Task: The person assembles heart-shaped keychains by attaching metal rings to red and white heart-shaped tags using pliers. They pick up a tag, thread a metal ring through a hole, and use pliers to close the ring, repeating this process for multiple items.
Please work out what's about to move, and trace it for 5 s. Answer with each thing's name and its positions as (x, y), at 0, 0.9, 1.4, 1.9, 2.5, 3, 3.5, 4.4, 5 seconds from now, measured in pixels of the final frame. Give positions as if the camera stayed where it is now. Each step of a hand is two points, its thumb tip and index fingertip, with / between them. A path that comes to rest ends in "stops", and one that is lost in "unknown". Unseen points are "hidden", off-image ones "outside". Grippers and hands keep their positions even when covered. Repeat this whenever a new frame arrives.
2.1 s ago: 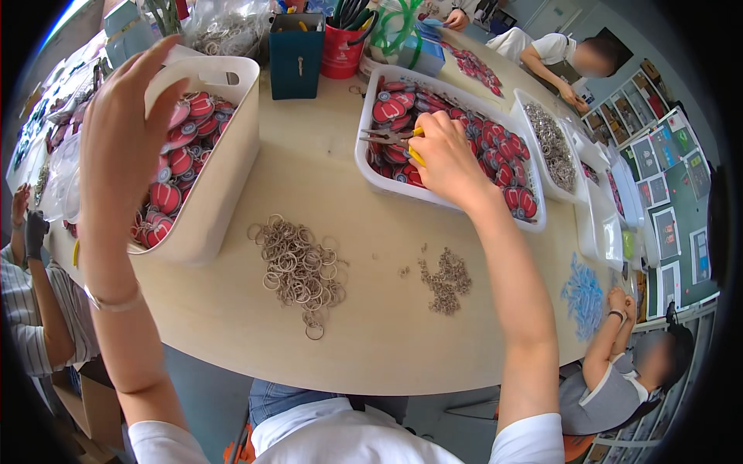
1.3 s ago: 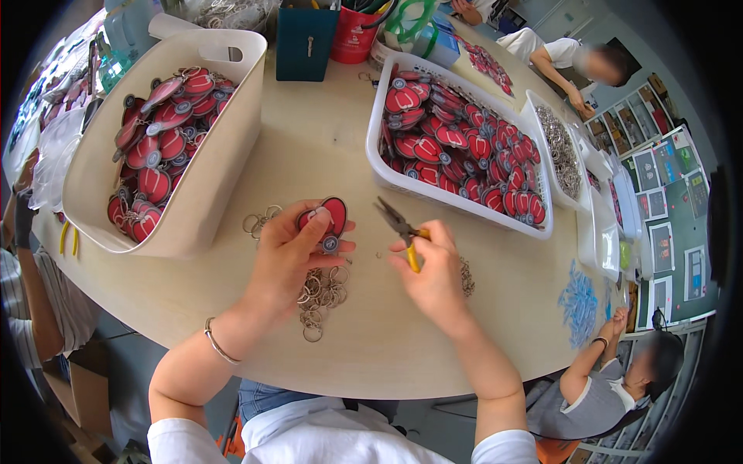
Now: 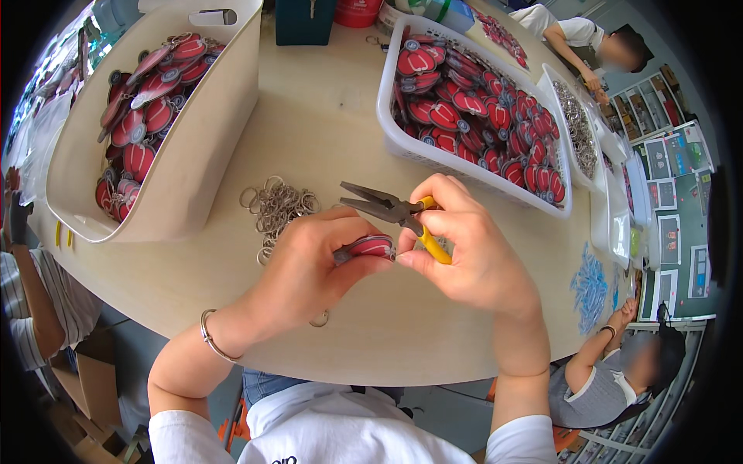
yellow-handled pliers: (403, 213) (413, 215) (441, 215) (435, 242) (346, 179) (405, 185) (521, 205) (529, 205) (453, 287)
red heart-shaped tag: (366, 248) (362, 252) (373, 265) (371, 266) (318, 204) (348, 247) (367, 270) (367, 274) (359, 280)
metal key ring with chain: hidden hidden hidden hidden hidden (382, 224) (419, 261) (421, 264) (382, 267)
small metal jump ring: (395, 254) (392, 256) (391, 250) (388, 253) (340, 191) (367, 226) (386, 251) (388, 253) (385, 262)
left hand: (381, 267)/(375, 247) (380, 270)/(370, 261) (370, 266)/(381, 245) (361, 265)/(377, 243) (320, 207)/(327, 190) (338, 244)/(355, 221) (342, 269)/(367, 240) (340, 274)/(372, 240) (339, 278)/(373, 246)
right hand: (404, 257)/(419, 245) (402, 259)/(419, 253) (397, 256)/(410, 247) (400, 259)/(407, 248) (352, 217)/(356, 200) (385, 233)/(403, 214) (411, 282)/(452, 250) (415, 279)/(455, 255) (427, 306)/(462, 300)

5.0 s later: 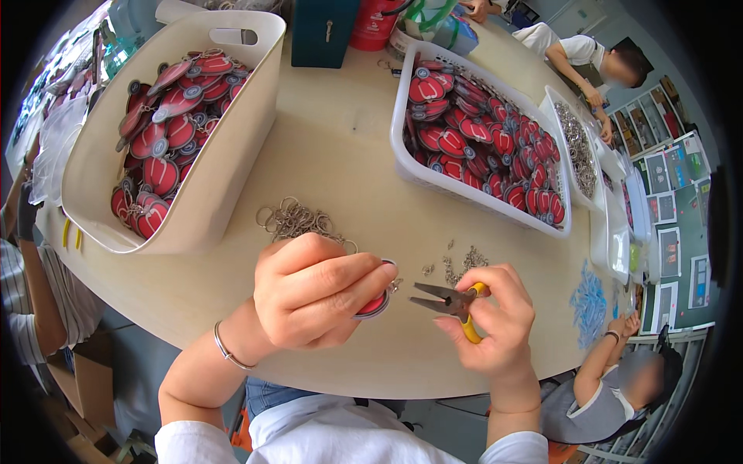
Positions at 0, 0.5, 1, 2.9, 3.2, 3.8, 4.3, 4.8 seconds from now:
yellow-handled pliers: (457, 304) (432, 318) (433, 321) (441, 333) (438, 336) (447, 315) (441, 328) (474, 137)
red heart-shaped tag: (373, 297) (369, 306) (368, 317) (359, 343) (362, 350) (358, 306) (354, 306) (285, 212)
small metal jump ring: (397, 281) (391, 296) (392, 315) (390, 338) (391, 344) (389, 311) (388, 320) hidden
left hand: (354, 295)/(387, 267) (353, 299)/(389, 276) (348, 308)/(390, 294) (360, 337)/(398, 316) (353, 339)/(393, 322) (357, 317)/(382, 293) (339, 308)/(374, 303) (145, 50)/(149, 40)
right hand: (433, 322)/(465, 317) (421, 324)/(434, 317) (414, 334)/(436, 329) (436, 340)/(451, 327) (433, 341)/(444, 331) (422, 339)/(451, 327) (426, 342)/(457, 340) (459, 174)/(473, 161)

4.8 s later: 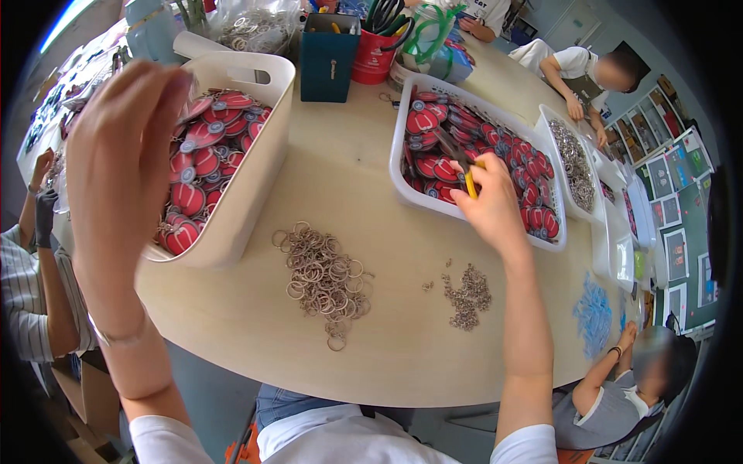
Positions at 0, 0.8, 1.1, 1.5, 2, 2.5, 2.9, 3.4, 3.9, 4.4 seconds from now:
yellow-handled pliers: (461, 160) (489, 230) (454, 245) (437, 265) (447, 257) (439, 265) (439, 265) (425, 253) (425, 275) (411, 283)
red heart-shaped tag: (293, 239) (217, 114) stops
red heart-shaped tag: hidden (423, 251) (365, 255) (356, 251) (360, 254) (371, 265) (382, 288) (386, 300) (389, 307) (387, 310)
small metal jump ring: hidden hidden hidden hidden hidden hidden (422, 303) (403, 295) (400, 299) (397, 299)
left hand: (168, 97)/(171, 87) (435, 259)/(441, 244) (380, 257)/(381, 263) (371, 256)/(371, 261) (375, 261)/(377, 266) (387, 274)/(381, 278) (395, 298)/(395, 292) (396, 311)/(394, 302) (384, 308)/(394, 294) (374, 308)/(388, 293)
right hand: (449, 195)/(461, 182) (449, 260)/(447, 255) (447, 267)/(455, 259) (430, 289)/(438, 281) (434, 281)/(445, 274) (441, 289)/(447, 285) (426, 305)/(430, 300) (410, 297)/(414, 291) (409, 302)/(420, 296) (410, 304)/(422, 296)

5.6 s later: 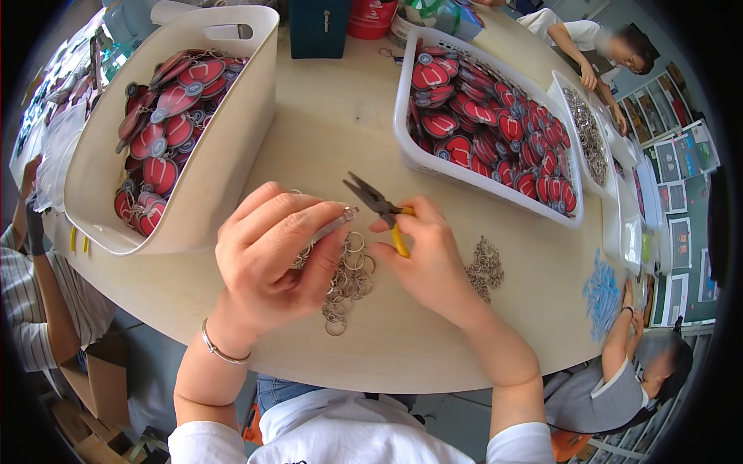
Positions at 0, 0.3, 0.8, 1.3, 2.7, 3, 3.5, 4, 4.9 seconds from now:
yellow-handled pliers: (384, 209) (364, 208) (413, 203) (500, 217) (488, 292) (468, 312) (444, 328) (450, 331) (445, 345)
red heart-shaped tag: (329, 227) (338, 238) (376, 250) (396, 271) (395, 290) (391, 296) (390, 308) (391, 319) (384, 317)
metal key ring with chain: hidden hidden (401, 241) (429, 264) (402, 294) (402, 302) hidden hidden hidden
small metal jump ring: (349, 212) (358, 215) (383, 237) (402, 259) (402, 289) (403, 298) (404, 314) (403, 327) (398, 335)
left hand: (333, 227)/(338, 211) (338, 231)/(345, 215) (362, 250)/(373, 237) (379, 273)/(393, 257) (365, 293)/(391, 271) (365, 301)/(396, 278) (366, 307)/(398, 293) (368, 313)/(402, 309) (356, 314)/(398, 317)
right hand: (376, 247)/(381, 232) (371, 243)/(380, 232) (414, 243)/(422, 235) (451, 273)/(459, 264) (443, 327)/(478, 312) (449, 329)/(482, 326) (425, 336)/(446, 333) (428, 342)/(460, 341) (433, 350)/(455, 349)

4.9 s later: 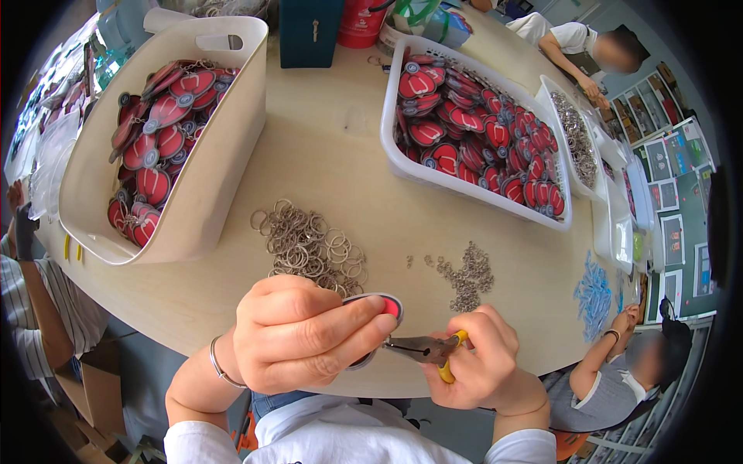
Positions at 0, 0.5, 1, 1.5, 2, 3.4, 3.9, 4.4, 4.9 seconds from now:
yellow-handled pliers: (435, 350) (482, 134) (503, 124) (489, 232) (450, 233) (438, 241) (445, 264) (368, 216) (385, 213)
red heart-shaped tag: (374, 324) (151, 180) (156, 129) (162, 97) stops
red heart-shaped tag: hidden hidden (463, 146) (376, 257) (378, 264) (392, 294) (388, 295) (324, 229) (347, 239)
small metal jump ring: hidden hidden hidden hidden hidden (411, 288) (403, 285) (347, 219) (368, 229)
left hand: (346, 321)/(386, 323) (113, 175)/(109, 141) (151, 60)/(161, 14) (397, 248)/(402, 252) (401, 259)/(398, 260) (397, 297)/(394, 287) (383, 287)/(392, 277) (330, 233)/(332, 218) (346, 239)/(353, 230)
right hand: (424, 355)/(445, 354) (455, 180)/(471, 166) (458, 156)/(473, 146) (450, 262)/(460, 250) (436, 265)/(446, 258) (413, 295)/(423, 283) (411, 289)/(419, 282) (361, 259)/(370, 237) (378, 255)/(392, 246)

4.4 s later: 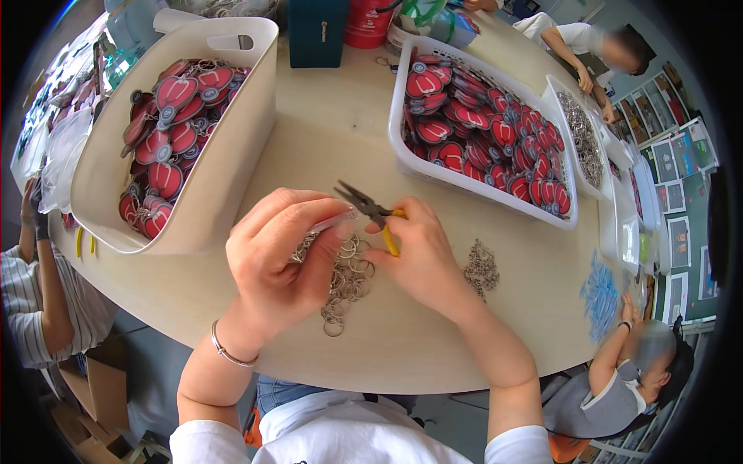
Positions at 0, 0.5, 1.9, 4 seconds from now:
yellow-handled pliers: (375, 212) (392, 209) (509, 198) (435, 336)
red heart-shaped tag: (332, 222) (354, 232) (391, 287) (373, 329)
metal key ring with chain: hidden hidden (436, 262) (393, 328)
small metal jump ring: (354, 212) (374, 222) (411, 277) (390, 325)
left hand: (338, 226)/(339, 211) (353, 232)/(359, 222) (394, 282)/(400, 268) (378, 317)/(392, 310)
right hand: (368, 255)/(377, 233) (385, 251)/(398, 242) (428, 281)/(462, 261) (415, 347)/(443, 345)

